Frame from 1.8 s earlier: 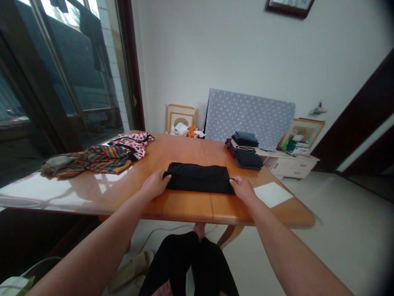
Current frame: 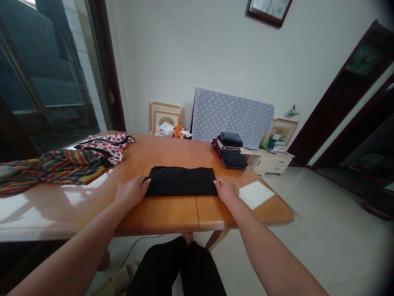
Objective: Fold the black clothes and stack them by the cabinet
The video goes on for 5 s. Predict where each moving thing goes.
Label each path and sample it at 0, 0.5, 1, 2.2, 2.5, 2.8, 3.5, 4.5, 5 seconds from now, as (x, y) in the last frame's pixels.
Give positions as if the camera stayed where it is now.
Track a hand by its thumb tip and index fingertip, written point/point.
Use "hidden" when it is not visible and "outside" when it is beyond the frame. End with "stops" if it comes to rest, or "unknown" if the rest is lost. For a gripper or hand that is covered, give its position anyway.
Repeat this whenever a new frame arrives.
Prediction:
left hand: (151, 180)/(145, 186) (151, 181)/(145, 186) (151, 177)/(151, 175) (155, 173)/(153, 174) (160, 164)/(157, 165) (160, 165)/(156, 168) (168, 167)/(167, 163) (172, 176)/(170, 169) (173, 180)/(173, 172)
right hand: (216, 181)/(218, 186) (215, 182)/(219, 186) (220, 180)/(220, 187) (218, 172)/(218, 173) (216, 167)/(217, 168) (215, 170)/(216, 171) unknown

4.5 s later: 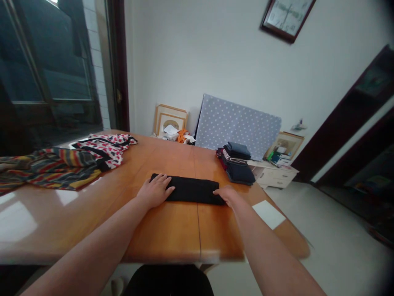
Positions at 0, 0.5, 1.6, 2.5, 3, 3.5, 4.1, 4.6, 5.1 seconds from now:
black garment: (189, 189) (193, 197) (195, 223) (177, 204) (180, 201) (177, 197) (177, 195) (200, 219) (201, 213)
left hand: (174, 188)/(172, 179) (175, 193)/(175, 183) (205, 231)/(205, 219) (155, 177)/(169, 183) (169, 190)/(170, 182) (158, 187)/(162, 178) (201, 207)/(209, 196) (169, 190)/(166, 180) (176, 195)/(174, 189)
right hand: (214, 192)/(218, 191) (223, 199)/(223, 198) (234, 242)/(237, 217) (176, 184)/(178, 172) (200, 184)/(201, 181) (194, 193)/(194, 190) (226, 197)/(207, 204) (233, 230)/(231, 215) (239, 202)/(237, 193)

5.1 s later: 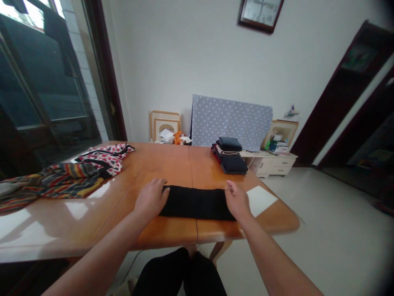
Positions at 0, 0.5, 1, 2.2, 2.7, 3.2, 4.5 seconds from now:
black garment: (196, 203) (196, 202) (196, 202) (181, 196) (177, 197) (174, 197) (198, 186)
left hand: (170, 190)/(169, 185) (190, 202)/(188, 188) (192, 194)/(190, 187) (184, 185)/(183, 185) (181, 182)/(180, 184) (180, 180)/(181, 180) (188, 177)/(192, 168)
right hand: (228, 188)/(226, 181) (210, 203)/(216, 191) (222, 198)/(222, 190) (198, 201)/(198, 204) (192, 195)/(193, 198) (188, 195)/(190, 198) (216, 179)/(216, 173)

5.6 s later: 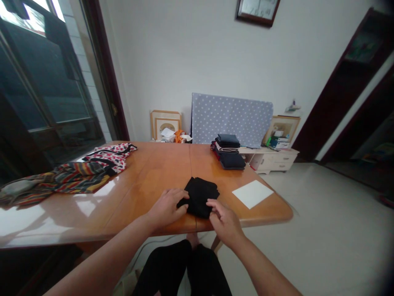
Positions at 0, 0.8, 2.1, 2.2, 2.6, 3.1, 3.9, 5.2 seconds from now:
black garment: (201, 197) (192, 193) (192, 202) (191, 202) (190, 202) (190, 200) (183, 201) (186, 200)
left hand: (184, 206)/(190, 200) (189, 195)/(187, 203) unknown
right hand: (215, 215)/(207, 204) (193, 203)/(190, 204) (224, 194)/(226, 200) (224, 196)/(225, 200) (228, 194)/(228, 194) (226, 191)/(226, 190) (211, 196)/(211, 190) (210, 196)/(211, 190)

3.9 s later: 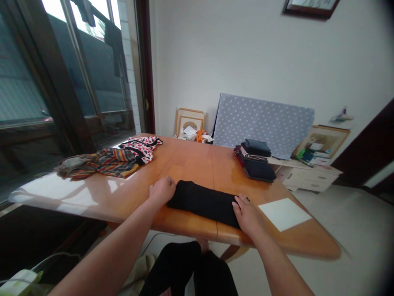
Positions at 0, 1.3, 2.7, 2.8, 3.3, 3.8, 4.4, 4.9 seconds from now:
left hand: (174, 184)/(173, 187) (196, 198)/(195, 186) (236, 216)/(233, 198) (238, 217)/(233, 198) (237, 218)/(233, 198) (237, 220)/(232, 197) (237, 222)/(232, 197) (227, 212)/(228, 192)
right hand: (235, 204)/(235, 197) (234, 204)/(235, 197) (260, 202)/(256, 205) (257, 203)/(256, 210) (242, 207)/(247, 207) (242, 202)/(240, 201) (242, 200)/(238, 198) (227, 198)/(228, 194)

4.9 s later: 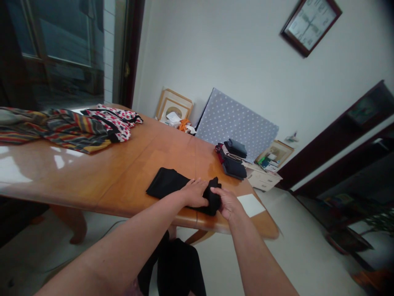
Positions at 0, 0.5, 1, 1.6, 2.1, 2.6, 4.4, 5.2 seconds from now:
black garment: (188, 190) (186, 195) (186, 195) (186, 194) (182, 191) hidden (181, 186) (200, 195)
left hand: (209, 203)/(211, 185) (197, 171)/(203, 173) (194, 167)/(200, 170) (194, 163)/(201, 167) (179, 162)/(184, 164) (182, 169)/(186, 170) (177, 176)/(175, 176) (208, 188)/(205, 183)
right hand: (211, 190)/(211, 186) (199, 186)/(202, 185) (201, 189)/(202, 187) (202, 188)/(198, 188) (193, 190)/(198, 189) unknown

